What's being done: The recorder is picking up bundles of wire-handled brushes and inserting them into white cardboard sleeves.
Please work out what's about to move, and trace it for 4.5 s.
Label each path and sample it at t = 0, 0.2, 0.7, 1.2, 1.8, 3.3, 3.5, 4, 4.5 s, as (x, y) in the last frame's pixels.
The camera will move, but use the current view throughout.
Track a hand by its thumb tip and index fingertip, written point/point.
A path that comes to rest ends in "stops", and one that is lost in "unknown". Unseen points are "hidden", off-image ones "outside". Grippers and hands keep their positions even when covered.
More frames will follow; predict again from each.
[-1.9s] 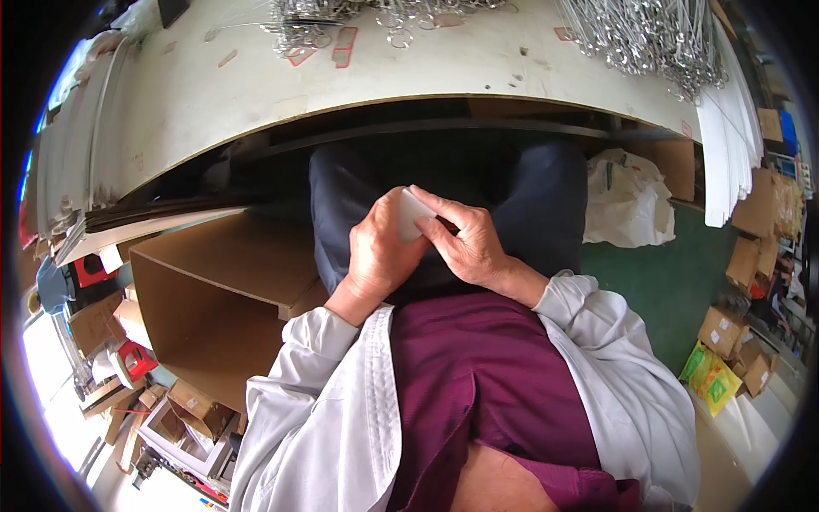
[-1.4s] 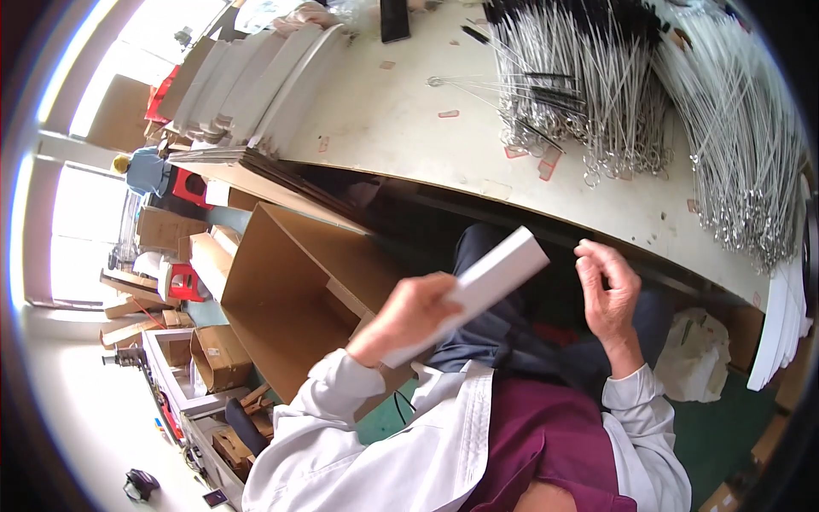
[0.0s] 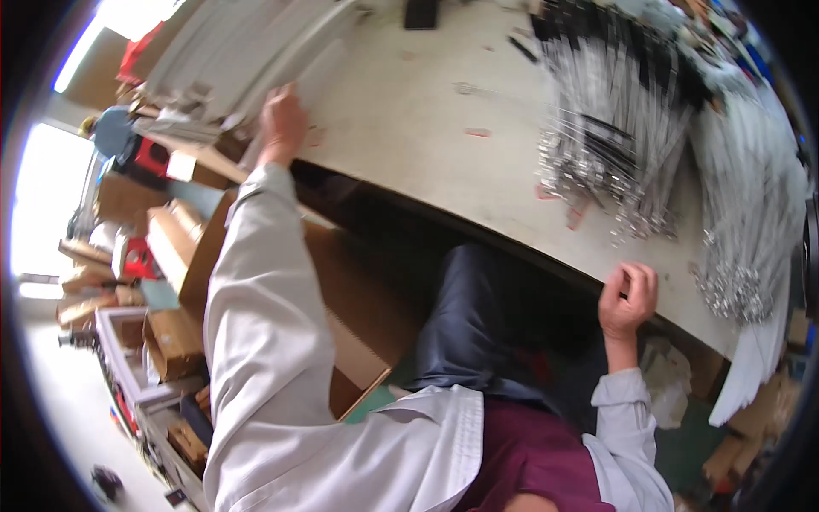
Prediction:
long white cardboard sleeve: (297, 102) (298, 99) (347, 120) stops
long white cardboard sleeve: hidden hidden hidden hidden hidden (708, 395) (675, 407) (623, 363) (600, 319)
single wire brush: (505, 99) (505, 99) (517, 111) (491, 48) (599, 80) hidden hidden hidden hidden
left hand: (297, 106)/(298, 96) (312, 92)/(309, 71) (470, 104)/(475, 95) (437, 95)/(441, 97) (591, 110)/(569, 97) (645, 272)/(665, 260) (649, 342)/(670, 337) (616, 387)/(658, 365) (597, 336)/(634, 308)
right hand: (620, 269)/(623, 267) (616, 267)/(620, 264) (611, 264)/(615, 266) (610, 266)/(613, 270) (648, 326)/(651, 329) (676, 447)/(697, 445) (645, 468)/(668, 457) (634, 413)/(660, 385) (634, 368)/(662, 353)

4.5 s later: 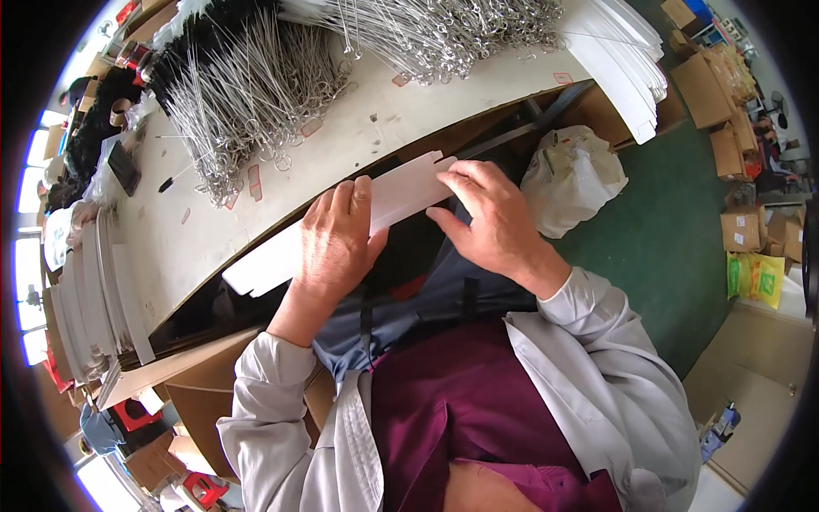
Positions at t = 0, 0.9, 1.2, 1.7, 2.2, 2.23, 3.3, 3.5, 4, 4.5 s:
long white cardboard sleeve: (339, 223) (318, 248) (319, 252) (328, 252) (326, 248) (326, 245) (300, 173) (301, 173) (314, 182) (319, 173)
left hand: (376, 227)/(364, 177) (362, 241)/(351, 196) (363, 246)/(352, 199) (368, 253)/(359, 207) (374, 240)/(363, 197) (369, 241)/(356, 197) (312, 188)/(286, 156) (313, 185)/(286, 156) (341, 203)/(302, 167) (272, 239)/(246, 205)
right hand: (439, 209)/(444, 168) (404, 211)/(408, 199) (402, 205)/(403, 207) (408, 203)/(407, 206) (406, 228)/(381, 186) (409, 226)/(383, 183) (353, 159)/(324, 129) (354, 159)/(322, 130) (349, 200)/(322, 157) (388, 160)/(376, 110)

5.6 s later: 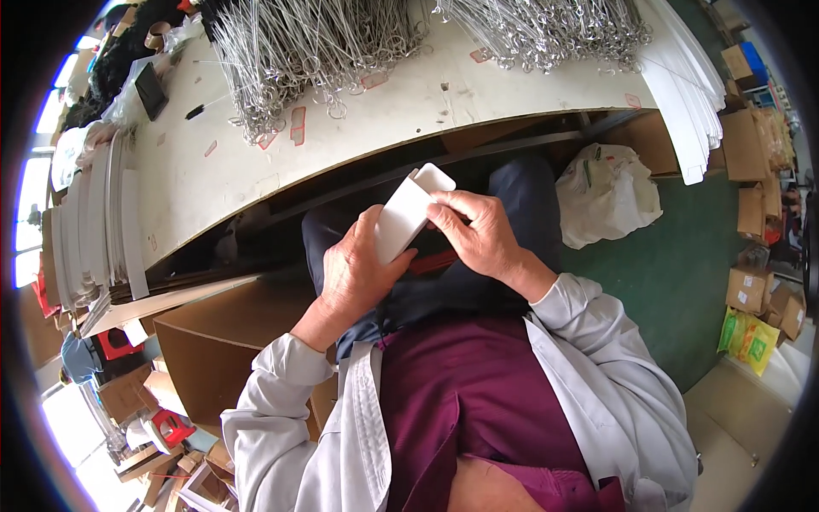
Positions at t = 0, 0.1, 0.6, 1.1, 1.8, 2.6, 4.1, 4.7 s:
long white cardboard sleeve: (399, 220) (402, 224) (404, 241) (406, 247) (414, 248) (409, 253) (195, 223) (190, 217)
left hand: (408, 253)/(380, 207) (416, 258)/(387, 205) (432, 257)/(406, 218) (430, 254)/(396, 216) (433, 256)/(405, 232) (427, 259)/(399, 230) (196, 180)/(175, 200) (324, 112)/(318, 94)
right hand: (428, 212)/(428, 198) (429, 213)/(427, 211) (414, 245)/(422, 246) (416, 242)/(414, 223) (415, 229)/(420, 231) (414, 238)/(415, 232) (409, 121)/(412, 109) (420, 123)/(421, 119)

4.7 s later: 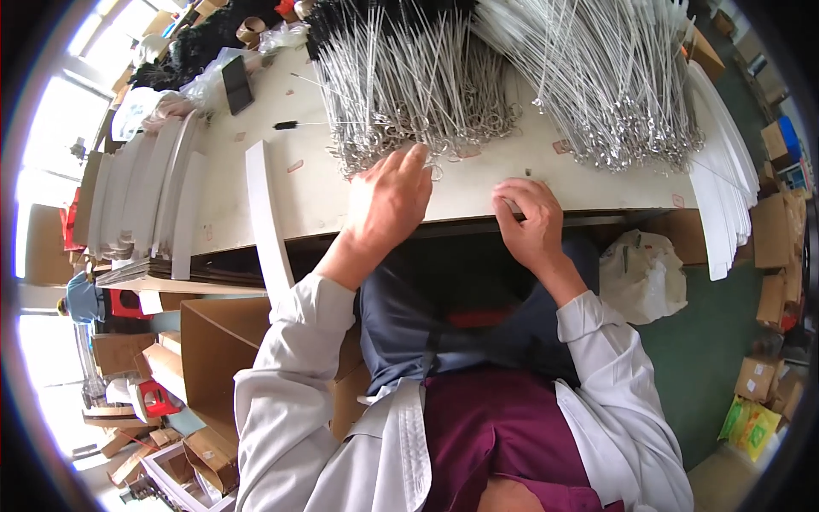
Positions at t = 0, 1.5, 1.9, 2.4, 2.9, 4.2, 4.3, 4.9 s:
bundle of black-bristled wire brushes: hidden (361, 78) (375, 78) (382, 77) (405, 71) (528, 104) (529, 103) (486, 109)
left hand: (419, 167)/(416, 149) (362, 125)/(353, 129) (366, 144)/(373, 135) (384, 153)/(391, 149) (409, 174)/(420, 171) (431, 210)/(431, 214) (450, 221)/(449, 224) (393, 139)/(392, 131)
right hand: (499, 197)/(500, 193) (361, 68)/(361, 84) (374, 82)/(364, 86) (381, 87)/(368, 94) (406, 95)/(389, 103) (502, 124)/(471, 129) (512, 118)/(478, 124) (493, 144)/(468, 157)

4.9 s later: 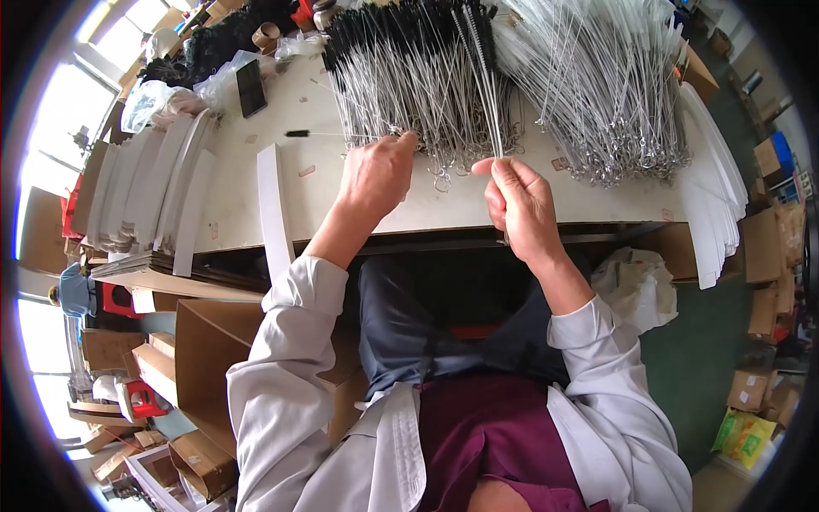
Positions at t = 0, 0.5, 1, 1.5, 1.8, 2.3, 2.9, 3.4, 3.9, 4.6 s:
bundle of black-bristled wire brushes: (494, 128) (475, 133) (420, 77) (424, 79) (400, 75) (436, 167) (460, 203) (480, 219) (596, 210) (567, 221)
bundle of black-bristled wire brushes: hidden (372, 102) (320, 50) (232, 73) (277, 141) (423, 161) (453, 206) (477, 220) (593, 209) (565, 221)
left hand: (404, 153)/(403, 145) (363, 135)/(355, 133) (276, 34)/(284, 29) unknown
right hand: (499, 160)/(475, 171) (480, 158)/(463, 175) (420, 84)/(406, 98) (420, 85)/(405, 100) (413, 100)/(392, 114) (444, 183)/(426, 204) (481, 224)/(460, 237) (495, 242)/(481, 255) (597, 238)/(576, 234) (572, 248)/(553, 246)

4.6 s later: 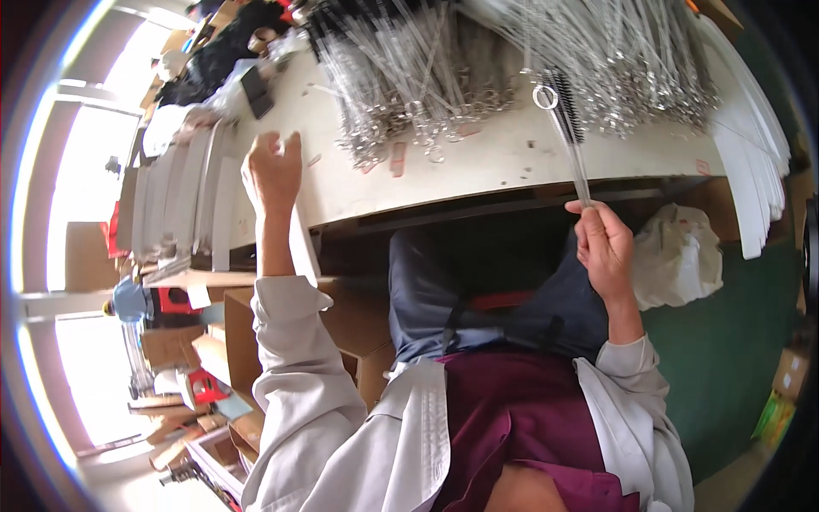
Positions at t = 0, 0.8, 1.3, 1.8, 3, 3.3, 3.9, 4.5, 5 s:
long white cardboard sleeve: (298, 237) (286, 210) (300, 204) (296, 208) (375, 237) (400, 242) (421, 292) (463, 286) (472, 291)
bundle of black-bristled wire brushes: (580, 179) (460, 253) (444, 280) (444, 278) hidden hidden (488, 263) (487, 260) hidden
bundle of black-bristled wire brushes: (577, 179) (459, 256) (443, 283) (442, 280) hidden hidden hidden hidden hidden
left hand: (303, 132)/(282, 133) (267, 188)/(297, 180) (288, 182)/(302, 162) (293, 193)/(314, 173) (371, 219)/(395, 212) (431, 278)/(438, 268) (457, 291)/(452, 252) (473, 300)/(459, 261) (478, 304)/(466, 270)
right hand: (586, 209)/(567, 208) (492, 276)/(481, 280) (477, 297)/(472, 308) (479, 292)/(477, 309) (467, 215)/(454, 246) (474, 221)/(480, 258) (497, 244)/(497, 250) (493, 263)/(501, 261) (489, 265)/(495, 258)

